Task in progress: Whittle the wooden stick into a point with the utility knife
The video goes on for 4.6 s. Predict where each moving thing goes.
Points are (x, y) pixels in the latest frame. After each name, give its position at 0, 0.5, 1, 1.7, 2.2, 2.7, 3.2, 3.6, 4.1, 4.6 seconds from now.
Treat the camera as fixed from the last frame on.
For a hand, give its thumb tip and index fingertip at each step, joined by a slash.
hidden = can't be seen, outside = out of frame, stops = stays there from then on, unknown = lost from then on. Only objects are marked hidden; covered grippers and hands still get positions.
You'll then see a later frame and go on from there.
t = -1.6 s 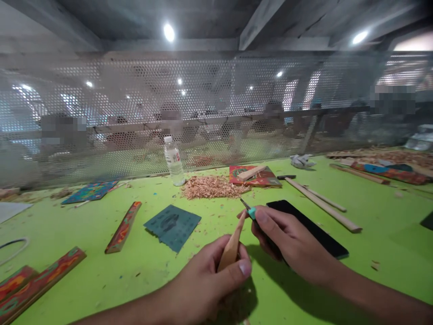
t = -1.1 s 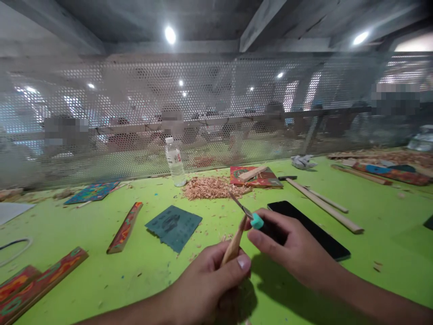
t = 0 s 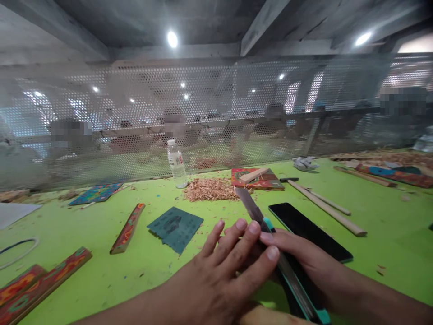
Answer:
tapered wooden stick: (265, 317) (256, 311) (258, 311) (253, 303) (256, 249) (236, 235) (233, 238) (221, 237) (224, 231) (227, 233)
black and teal utility knife: (282, 261) (278, 266) (270, 238) (271, 229) (271, 231) (271, 235) (270, 237) (272, 238) stops
left hand: outside/(274, 254) outside/(272, 261) (250, 287)/(263, 243) (236, 293)/(239, 285) (239, 249)/(243, 237) (247, 247)/(246, 244) (249, 244)/(244, 230) (237, 227)/(234, 233) (248, 235)/(238, 241) (249, 234)/(244, 243)
right hand: (252, 233)/(246, 245) (251, 243)/(239, 247) (248, 211)/(243, 216) (250, 206)/(249, 212) (254, 203)/(250, 211) (251, 207)/(248, 215) (247, 208)/(247, 220) (243, 211)/(244, 228) (243, 214)/(246, 234) (244, 213)/(246, 235)

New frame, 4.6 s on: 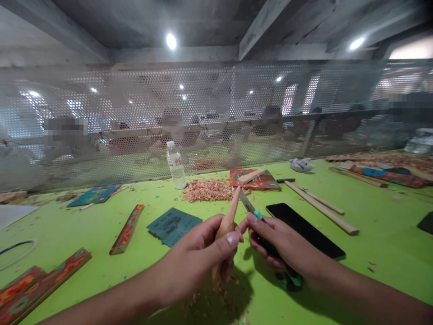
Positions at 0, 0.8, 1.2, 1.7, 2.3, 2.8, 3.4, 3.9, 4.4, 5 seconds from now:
tapered wooden stick: (225, 232) (222, 241) (223, 229) (219, 229) (219, 237) (217, 240) (214, 247) stops
black and teal utility knife: (269, 240) (270, 241) (269, 241) (270, 235) (255, 248) (254, 250) (251, 253) (256, 240) (251, 253) (258, 234)
left hand: (245, 233)/(241, 242) (227, 215)/(238, 248) (239, 222)/(239, 242) (241, 227)/(232, 241) (250, 247)/(239, 259) (245, 242)/(239, 259) (242, 241)/(229, 269) (240, 240)/(227, 255) (242, 243)/(233, 264) (241, 242)/(233, 256)
right hand: (241, 213)/(244, 235) (240, 214)/(241, 236) (241, 215)/(241, 236) (257, 207)/(251, 235) (238, 256)/(234, 257) (237, 258)/(234, 256) (236, 260)/(228, 241) (241, 245)/(231, 226) (237, 261)/(227, 238) (244, 237)/(232, 223)

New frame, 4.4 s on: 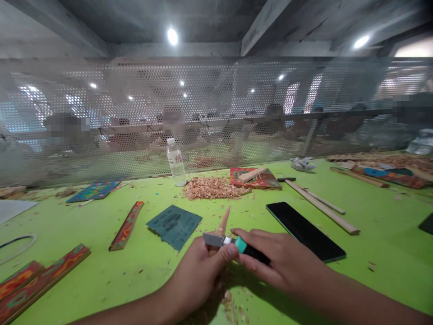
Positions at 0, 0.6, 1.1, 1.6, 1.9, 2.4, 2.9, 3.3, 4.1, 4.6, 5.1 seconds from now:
tapered wooden stick: (214, 246) (216, 243) (215, 236) (214, 239) (219, 243) (218, 242) (218, 246) stops
black and teal utility knife: (251, 251) (259, 233) (266, 234) (259, 233) (257, 234) (254, 252) (254, 255) (257, 246) (253, 258) (255, 255) (258, 243)
left hand: (243, 241)/(233, 262) (241, 240)/(233, 254) (232, 230)/(230, 244) (239, 235)/(232, 249) (240, 236)/(244, 245) (250, 251)/(244, 252) (251, 250)/(241, 271) (243, 238)/(237, 261) (241, 246)/(241, 272) (242, 240)/(234, 277) (239, 243)/(241, 246)
right hand: (237, 259)/(227, 236) (244, 235)/(232, 222) (248, 234)/(234, 228) (241, 236)/(235, 238) (238, 239)/(231, 230) (240, 265)/(233, 261) (242, 259)/(229, 235) (246, 252)/(233, 227) (244, 261)/(231, 241) (246, 259)/(235, 233) (244, 246)/(235, 227)

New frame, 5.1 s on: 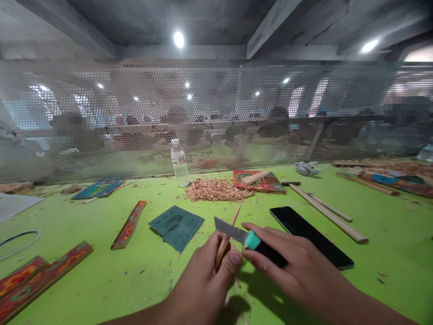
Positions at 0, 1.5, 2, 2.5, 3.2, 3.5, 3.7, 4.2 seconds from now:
tapered wooden stick: (222, 250) (221, 245) (223, 240) (221, 246) (225, 242) (221, 249) (220, 246) (224, 246)
black and teal utility knife: (262, 247) (265, 240) (257, 259) (259, 254) (260, 258) (260, 256) (264, 249) (259, 261)
left hand: (243, 247)/(244, 250) (248, 249)/(235, 250) (248, 251)/(242, 240) (247, 243)/(242, 258) (252, 251)/(241, 267) (249, 246)/(236, 263) (249, 238)/(220, 263) (260, 261)/(243, 268)
right hand: (248, 250)/(238, 230) (252, 241)/(243, 220) (246, 264)/(231, 239) (249, 257)/(236, 233) (250, 261)/(234, 236) (253, 261)/(239, 231) (256, 255)/(245, 220) (248, 265)/(234, 239)

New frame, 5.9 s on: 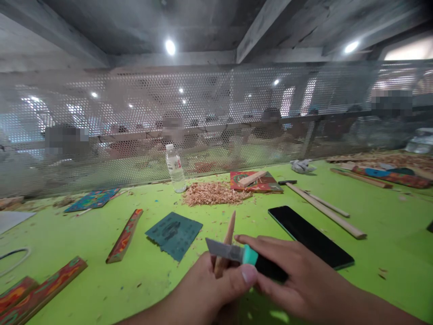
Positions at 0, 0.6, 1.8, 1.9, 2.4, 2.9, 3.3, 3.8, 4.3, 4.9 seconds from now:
tapered wooden stick: (221, 261) (223, 257) (235, 275) (236, 276) (233, 271) (238, 280) (221, 261) (218, 258) (215, 257) (220, 255)
black and teal utility knife: (259, 262) (256, 272) (280, 249) (281, 247) (273, 249) (277, 256) (264, 252) (260, 264) (275, 236) (259, 262)
left hand: (256, 269)/(249, 281) (257, 272)/(260, 263) unknown
right hand: (248, 271)/(229, 244) (249, 281)/(230, 248) (251, 253)/(254, 259) (256, 251)/(257, 257) (252, 254)/(251, 258) (245, 254)/(254, 267) (249, 256)/(252, 267) (250, 268)/(235, 249) (257, 241)/(251, 221) (246, 269)/(234, 259)

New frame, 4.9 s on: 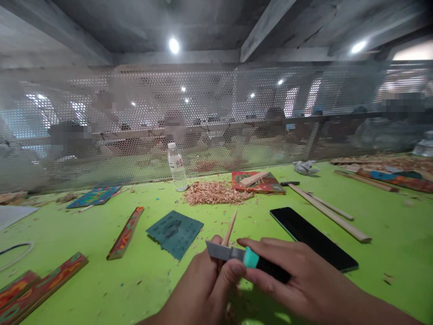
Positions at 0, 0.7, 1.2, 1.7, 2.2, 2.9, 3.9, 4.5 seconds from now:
tapered wooden stick: (221, 255) (219, 254) (222, 248) (221, 246) (217, 247) (218, 253) (224, 250) (230, 262)
black and teal utility knife: (260, 264) (261, 255) (263, 245) (260, 257) (265, 242) (259, 256) (266, 241) (260, 249)
left hand: (242, 256)/(245, 273) (243, 240)/(226, 270) (242, 247)/(239, 245) (239, 247)/(239, 254) (241, 241)/(234, 257) (244, 244)/(239, 261) (235, 241)/(241, 288) (247, 257)/(254, 271)
right hand: (247, 270)/(235, 259) (252, 260)/(242, 231) (250, 250)/(241, 234) (246, 264)/(234, 239) (252, 246)/(243, 224) (248, 264)/(236, 234) (262, 233)/(241, 239) (251, 236)/(253, 267)

